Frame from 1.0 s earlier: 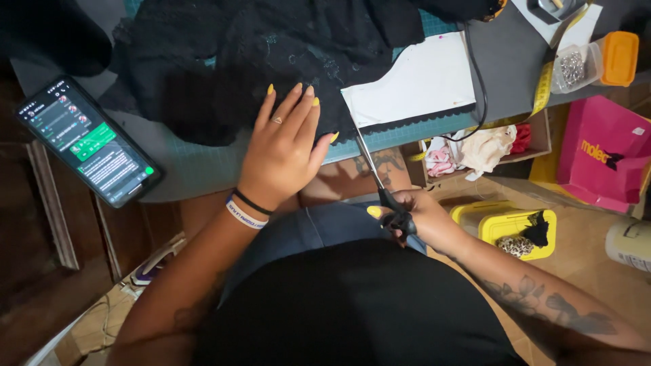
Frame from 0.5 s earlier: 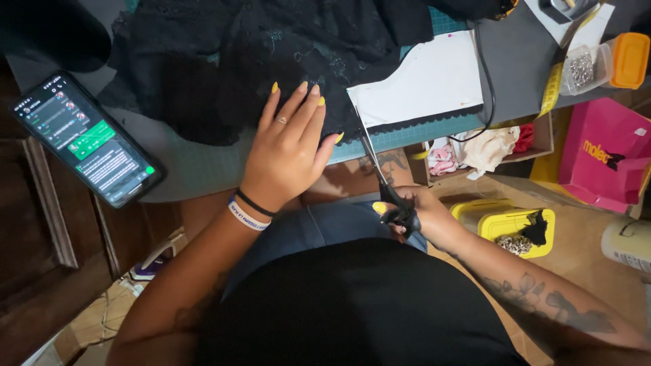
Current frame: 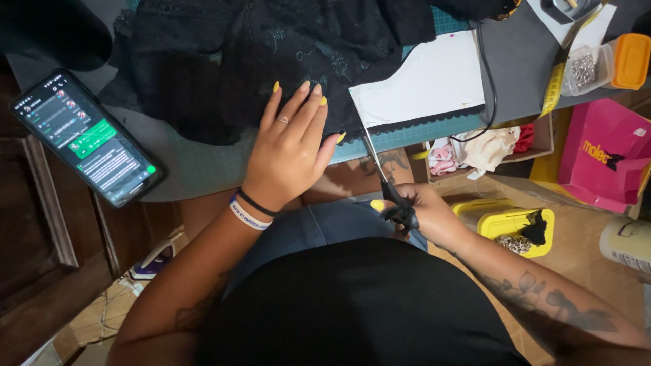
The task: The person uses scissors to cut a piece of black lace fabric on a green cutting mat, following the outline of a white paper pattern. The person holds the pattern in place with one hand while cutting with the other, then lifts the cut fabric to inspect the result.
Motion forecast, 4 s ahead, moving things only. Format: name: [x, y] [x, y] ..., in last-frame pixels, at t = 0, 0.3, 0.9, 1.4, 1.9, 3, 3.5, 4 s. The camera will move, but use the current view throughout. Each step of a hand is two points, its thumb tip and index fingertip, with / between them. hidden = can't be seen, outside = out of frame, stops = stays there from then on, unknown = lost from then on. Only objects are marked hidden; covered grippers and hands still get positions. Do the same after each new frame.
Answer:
black-handled scissors: [384, 179] [384, 180] [384, 178] [385, 180] [382, 175] [379, 169] [377, 165] [377, 164]
right hand: [379, 205]/[391, 217] [376, 207]/[391, 219] [379, 207]/[392, 221] [376, 210]/[393, 222] [375, 204]/[392, 216] [373, 198]/[384, 208] stops

